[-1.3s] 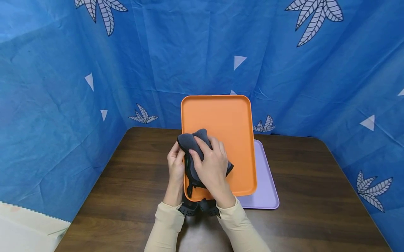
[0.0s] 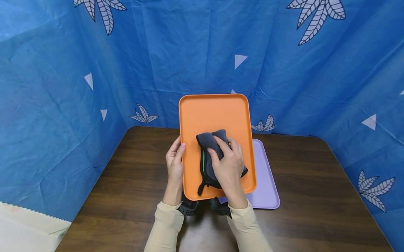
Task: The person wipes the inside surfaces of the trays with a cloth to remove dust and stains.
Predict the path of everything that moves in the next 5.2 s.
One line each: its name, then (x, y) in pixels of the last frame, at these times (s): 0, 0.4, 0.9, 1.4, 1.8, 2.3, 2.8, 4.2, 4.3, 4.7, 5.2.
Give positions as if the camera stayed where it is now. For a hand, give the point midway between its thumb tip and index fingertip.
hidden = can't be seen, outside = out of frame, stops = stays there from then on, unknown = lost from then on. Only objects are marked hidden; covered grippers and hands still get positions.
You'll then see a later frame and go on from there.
dark gray cloth: (218, 159) (236, 158) (237, 158) (218, 160) (201, 163) (201, 163) (204, 163) (233, 163) (229, 164) (212, 167) (201, 170)
right hand: (211, 143) (231, 140) (233, 141) (212, 144) (190, 148) (189, 148) (194, 148) (229, 145) (224, 146) (204, 151) (189, 157)

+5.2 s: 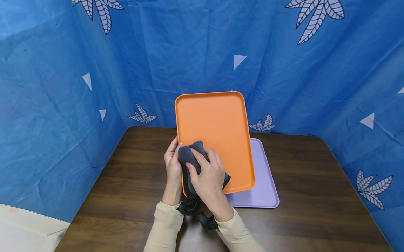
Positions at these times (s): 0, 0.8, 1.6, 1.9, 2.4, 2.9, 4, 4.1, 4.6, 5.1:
dark gray cloth: (201, 170) (206, 170) (238, 167) (238, 167) (225, 170) (206, 175) (215, 177) (219, 177) (241, 176) (240, 177)
right hand: (188, 157) (196, 157) (231, 150) (233, 150) (218, 154) (196, 161) (205, 164) (209, 163) (233, 159) (234, 160)

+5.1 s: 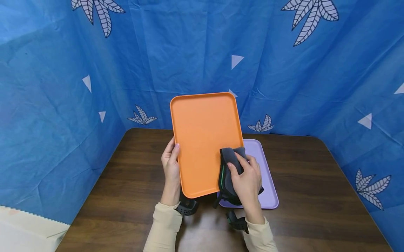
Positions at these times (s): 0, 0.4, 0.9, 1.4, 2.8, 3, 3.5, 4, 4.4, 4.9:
dark gray cloth: (238, 176) (226, 179) (208, 183) (202, 186) (239, 183) (238, 183) (228, 186) (210, 191) (202, 194) (211, 192)
right hand: (232, 159) (219, 162) (197, 170) (188, 175) (233, 167) (231, 168) (221, 171) (198, 179) (188, 185) (198, 181)

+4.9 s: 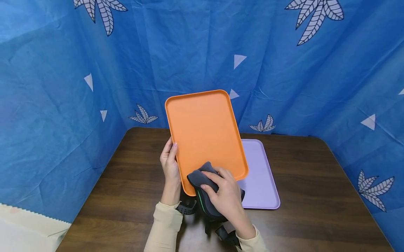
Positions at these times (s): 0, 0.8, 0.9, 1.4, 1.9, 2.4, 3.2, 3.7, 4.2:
orange tray: (206, 141) (205, 140) (205, 140) (204, 141) (204, 141) (205, 141) (209, 140) (207, 143) (195, 149)
dark gray cloth: (213, 192) (242, 186) (242, 186) (240, 188) (229, 193) (215, 198) (198, 211) (225, 197) (277, 179)
left hand: (173, 138) (173, 138) (173, 138) (172, 138) (172, 138) (174, 138) (174, 138) (172, 138) (161, 142)
right hand: (200, 181) (237, 170) (236, 170) (234, 172) (222, 177) (203, 185) (184, 199) (214, 183) (275, 163)

